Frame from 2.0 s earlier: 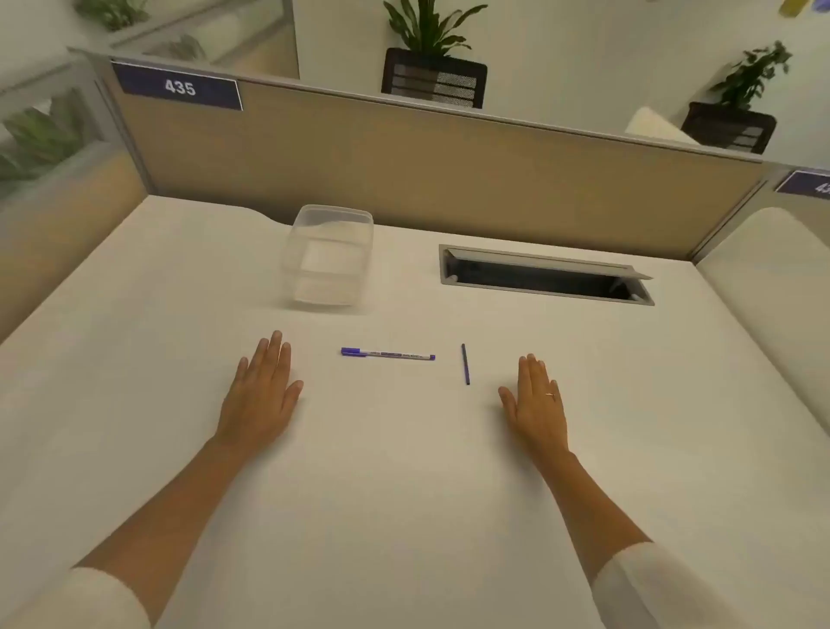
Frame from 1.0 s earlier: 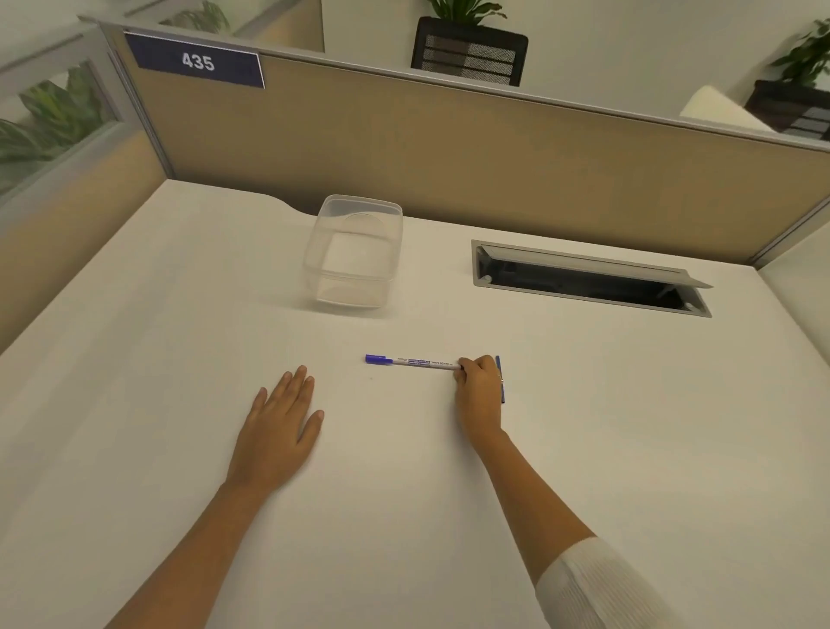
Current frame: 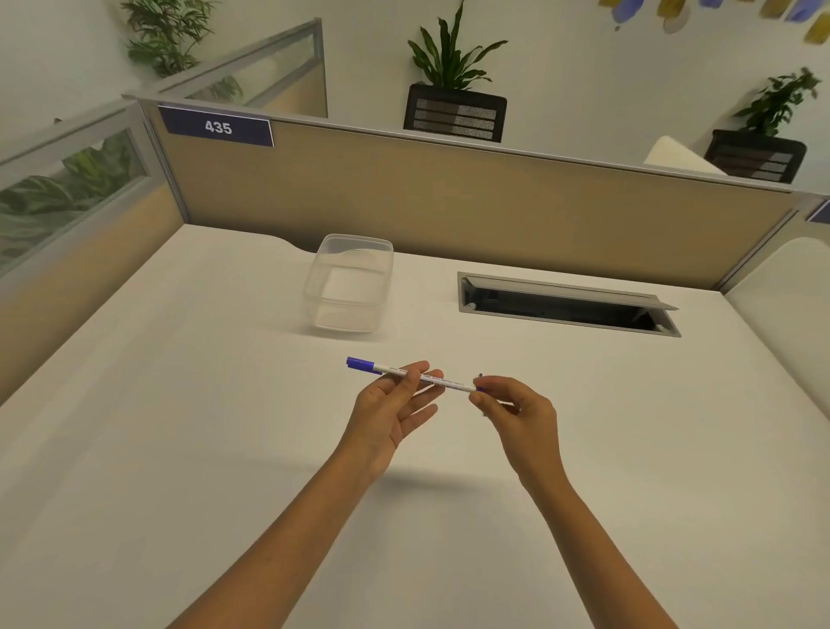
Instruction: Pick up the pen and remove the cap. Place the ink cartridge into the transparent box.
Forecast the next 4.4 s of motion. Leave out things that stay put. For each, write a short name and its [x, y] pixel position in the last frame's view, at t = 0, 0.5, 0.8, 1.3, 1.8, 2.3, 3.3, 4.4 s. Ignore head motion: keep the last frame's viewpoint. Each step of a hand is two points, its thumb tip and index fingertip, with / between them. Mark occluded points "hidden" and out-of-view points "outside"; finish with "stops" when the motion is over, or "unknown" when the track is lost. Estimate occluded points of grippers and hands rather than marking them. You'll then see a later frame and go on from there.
white and blue pen: [418, 377] [405, 357] [400, 354] [399, 347] [393, 355] [388, 356] [347, 402] [379, 331]
small blue pen end cap: hidden hidden hidden hidden hidden [457, 374] [437, 394] [435, 390]
left hand: [423, 373]/[431, 366] [405, 348]/[418, 351] [397, 344]/[411, 345] [399, 337]/[412, 338] [390, 347]/[404, 346] [388, 347]/[401, 346] [355, 401]/[366, 396] [380, 335]/[388, 337]
right hand: [472, 394]/[472, 383] [464, 373]/[467, 406] [458, 359]/[465, 402] [460, 349]/[480, 388] [451, 377]/[454, 375] [462, 352]/[460, 406] [453, 403]/[443, 400] [446, 403]/[450, 387]

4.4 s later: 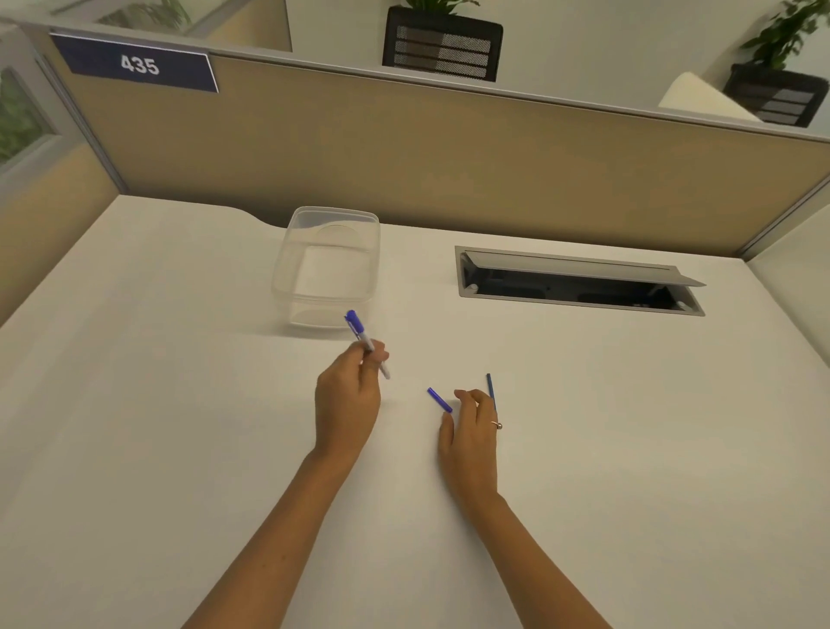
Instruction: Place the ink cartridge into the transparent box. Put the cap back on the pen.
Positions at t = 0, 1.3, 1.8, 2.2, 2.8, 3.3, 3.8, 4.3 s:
white and blue pen: [368, 345] [289, 397] [257, 381] [255, 372] [258, 373] [258, 383] [256, 412] [316, 417]
thin dark blue ink cartridge: hidden [407, 405] [376, 364] [330, 254] [320, 276] [328, 278] stops
thin dark blue ink cartridge: [492, 392] [492, 392] [492, 392] hidden hidden hidden [490, 402] [481, 422]
left hand: [370, 349]/[380, 348] [291, 396]/[303, 397] [264, 383]/[266, 371] [265, 374]/[267, 361] [266, 377]/[270, 366] [268, 384]/[274, 376] [268, 412]/[274, 403] [315, 417]/[327, 415]
right hand: [451, 415]/[455, 395] [441, 414]/[436, 399] [388, 377]/[389, 379] [342, 252]/[342, 257] [332, 260]/[336, 259] [434, 290]/[443, 290] [502, 410]/[497, 416] [470, 402]/[474, 391]

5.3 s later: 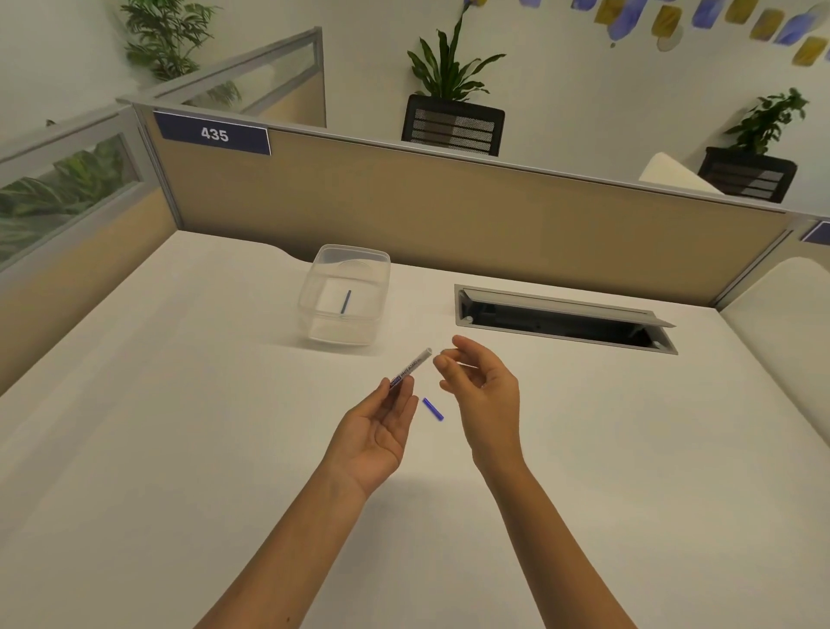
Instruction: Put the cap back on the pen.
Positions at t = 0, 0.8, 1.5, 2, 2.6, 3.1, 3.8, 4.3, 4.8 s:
white and blue pen: [399, 377] [351, 419] [376, 396] [388, 388] [398, 385] [389, 368] [384, 357] stops
small blue pen end cap: [433, 409] [431, 406] [442, 391] [458, 383] hidden hidden hidden hidden hidden
left hand: [392, 383]/[407, 381] [356, 422]/[363, 415] [376, 396]/[386, 393] [388, 389]/[401, 386] [399, 387]/[413, 381] [390, 366]/[402, 361] [390, 346]/[399, 349] [394, 344]/[404, 349] [398, 346]/[405, 353]
right hand: [442, 353]/[454, 335] [436, 415]/[436, 412] [457, 391]/[447, 389] [476, 380]/[469, 374] [472, 375]/[478, 375] [461, 379]/[458, 381] [457, 373]/[450, 390] [461, 375]/[461, 383] [456, 374]/[447, 400]

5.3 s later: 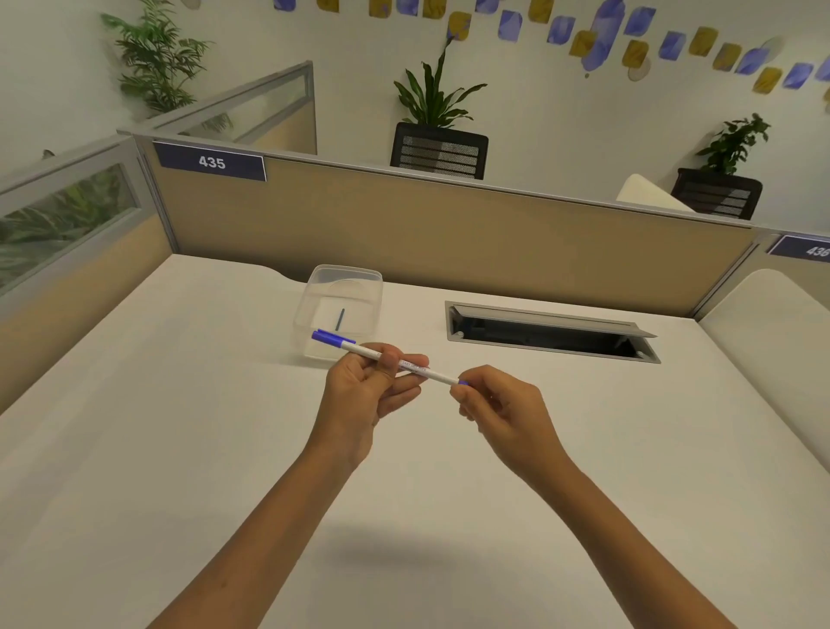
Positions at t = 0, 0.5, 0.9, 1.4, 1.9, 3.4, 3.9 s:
white and blue pen: [388, 359] [389, 359] [395, 368] [396, 370] [417, 396] [403, 421] [403, 421]
small blue pen end cap: [463, 383] [464, 382] [465, 382] hidden hidden [448, 425] [448, 425]
left hand: [396, 347]/[405, 353] [402, 351]/[409, 358] [398, 356]/[410, 358] [401, 360]/[416, 361] [361, 391]/[372, 392] [354, 425]/[342, 407] [351, 462]/[335, 436]
right hand: [456, 384]/[454, 393] [464, 381]/[456, 400] [466, 378]/[464, 381] [462, 377]/[461, 376] [474, 398]/[472, 395] [455, 442]/[459, 424] [458, 473]/[476, 442]

